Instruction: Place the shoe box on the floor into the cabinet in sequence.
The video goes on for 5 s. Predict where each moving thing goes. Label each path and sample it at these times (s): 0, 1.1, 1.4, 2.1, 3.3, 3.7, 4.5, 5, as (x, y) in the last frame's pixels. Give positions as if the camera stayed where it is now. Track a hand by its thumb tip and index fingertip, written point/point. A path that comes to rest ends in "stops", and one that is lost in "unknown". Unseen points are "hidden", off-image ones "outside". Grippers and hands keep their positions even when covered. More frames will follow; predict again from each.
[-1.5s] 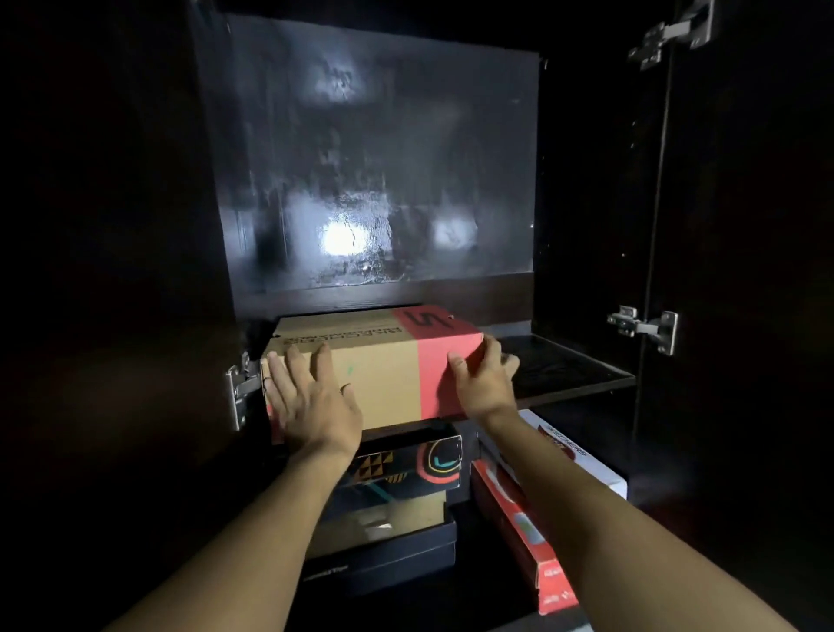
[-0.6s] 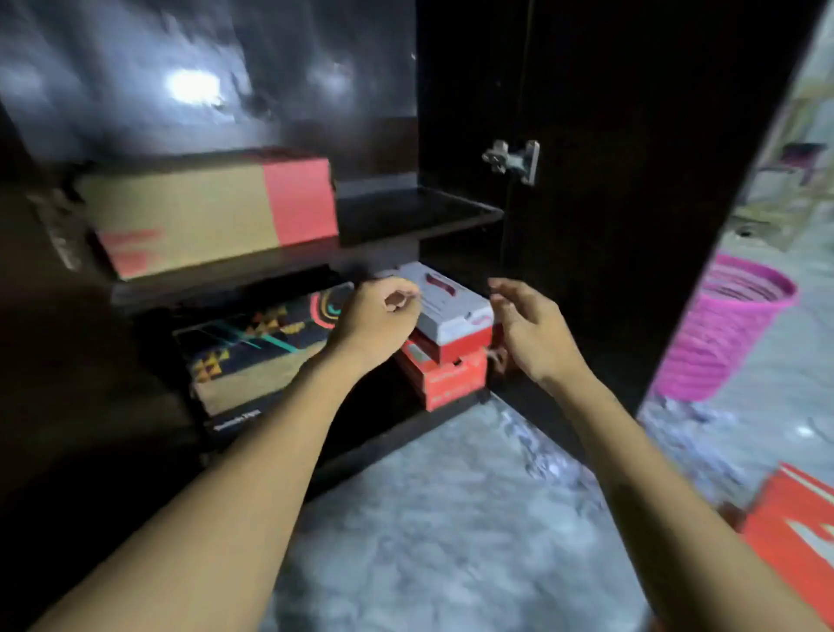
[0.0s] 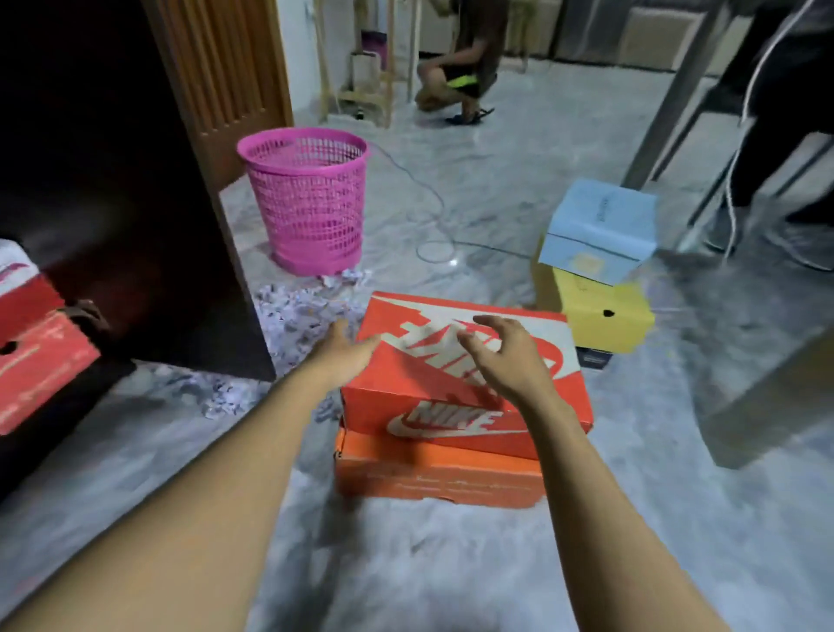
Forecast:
red Nike shoe box: (463, 371) (359, 353) (121, 374) hidden hidden hidden hidden hidden
orange Dr. Osha shoe box: (440, 472) (440, 472) (440, 472) (440, 472) (440, 472) (440, 472) (440, 472) (461, 421)
left hand: (387, 331)/(357, 321) (203, 348)/(209, 362) outside unknown
right hand: (461, 331)/(472, 322) (486, 330)/(466, 302) (352, 293)/(322, 285) unknown

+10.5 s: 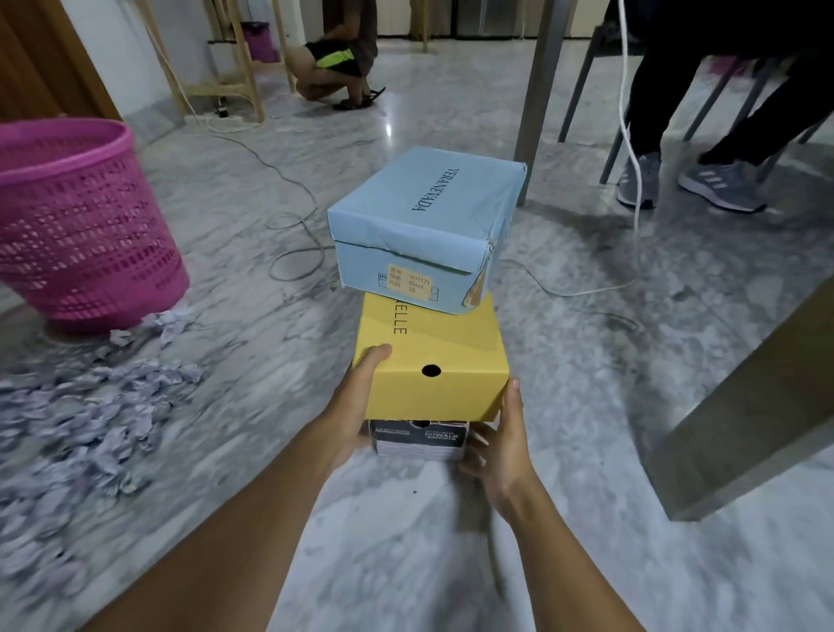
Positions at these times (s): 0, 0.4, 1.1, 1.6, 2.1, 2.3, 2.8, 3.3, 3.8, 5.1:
light blue shoe box: (427, 227) (301, 303) (157, 448) (174, 421) outside hidden hidden hidden hidden hidden
yellow shoe box: (431, 357) (276, 522) outside stops
black Skechers shoe box: (420, 438) (311, 582) outside stops
left hand: (389, 346)/(393, 357) (243, 487)/(270, 474) outside/(48, 520) outside/(66, 457) unknown
right hand: (511, 385)/(479, 396) (428, 499)/(397, 496) (442, 396)/(455, 397) (367, 311)/(386, 296) (156, 304)/(167, 314) outside unknown

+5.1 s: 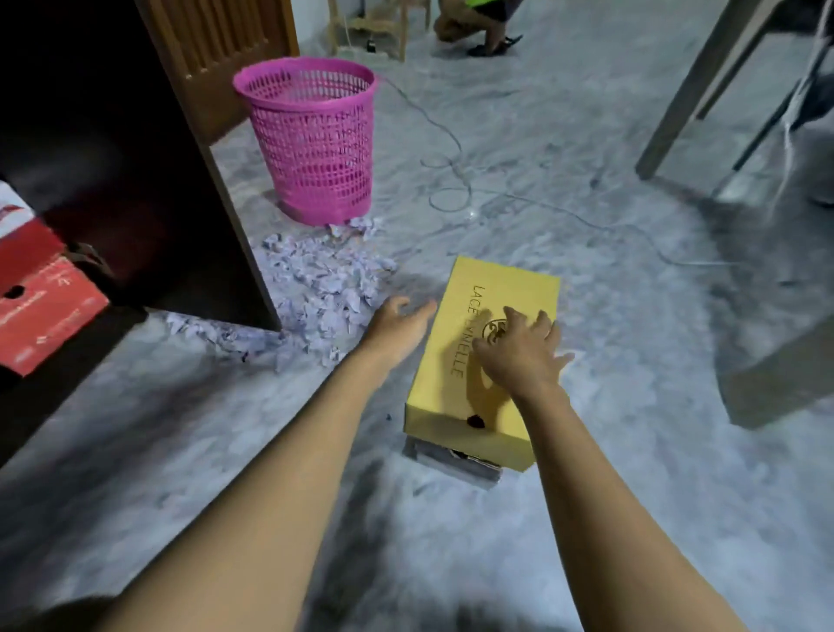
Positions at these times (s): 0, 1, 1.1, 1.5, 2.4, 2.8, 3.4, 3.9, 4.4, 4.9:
yellow shoe box: (482, 358) (405, 374) (370, 381) (55, 326) outside outside outside stops
black Skechers shoe box: (453, 461) (453, 461) (453, 461) (453, 461) (453, 461) (453, 461) (453, 461) (453, 461) (459, 394) (432, 388)
left hand: (433, 296)/(412, 298) (368, 355)/(379, 384) (329, 366)/(335, 397) outside unknown
right hand: (477, 339)/(507, 309) (447, 344)/(429, 321) (408, 338)/(385, 333) (122, 250)/(83, 245) outside outside outside (396, 316)/(399, 292) (484, 396)/(517, 390) (454, 397)/(451, 383)

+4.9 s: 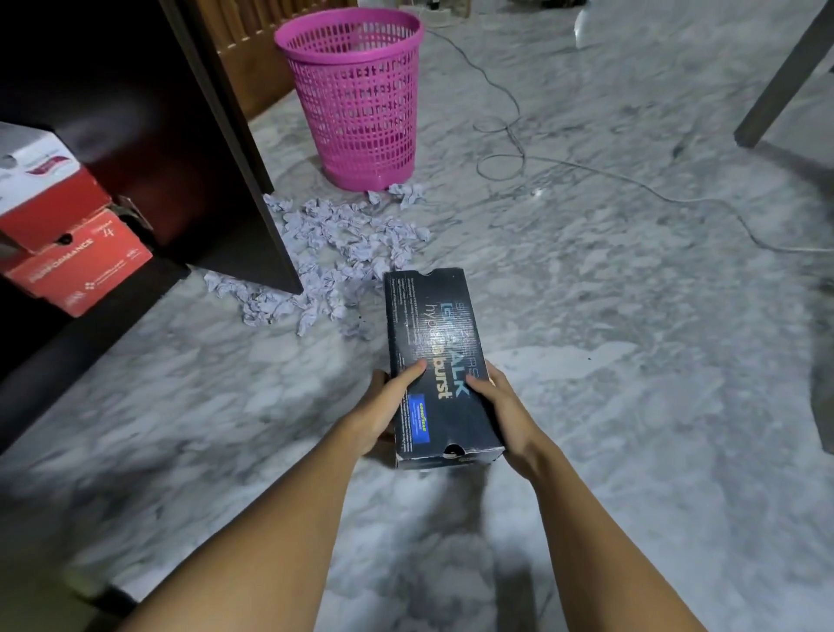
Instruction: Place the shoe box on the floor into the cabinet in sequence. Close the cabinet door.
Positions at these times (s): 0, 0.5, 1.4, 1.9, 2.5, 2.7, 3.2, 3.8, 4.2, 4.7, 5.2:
black Skechers shoe box: (439, 365) (172, 299) hidden hidden hidden hidden hidden hidden hidden hidden hidden
dark wooden cabinet door: (163, 143) (163, 143) (163, 143) (163, 143) (163, 143) (163, 143) outside hidden hidden hidden hidden
left hand: (427, 353)/(408, 374) (186, 284)/(231, 328) unknown
right hand: (463, 377)/(464, 362) (280, 273)/(264, 276) unknown

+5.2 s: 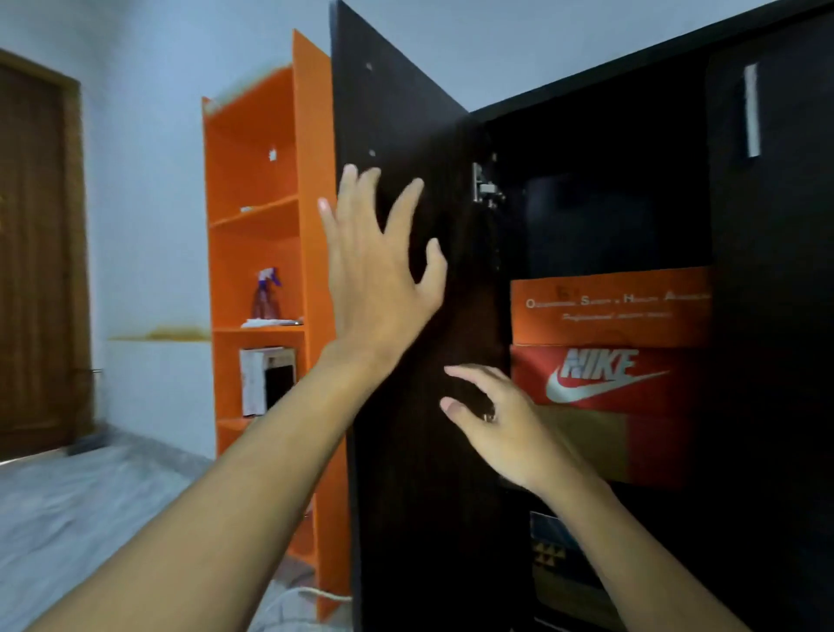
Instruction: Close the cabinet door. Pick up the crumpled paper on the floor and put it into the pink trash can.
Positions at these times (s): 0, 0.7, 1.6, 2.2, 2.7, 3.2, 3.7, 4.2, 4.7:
dark wooden cabinet door: (417, 378) (518, 380) (562, 353) (737, 582) (737, 582) hidden hidden hidden hidden
left hand: (429, 238)/(406, 184) (552, 268)/(542, 221) (653, 345)/(640, 284) outside unknown
right hand: (443, 396)/(441, 366) (541, 413)/(555, 343) (684, 407)/(701, 351) outside unknown

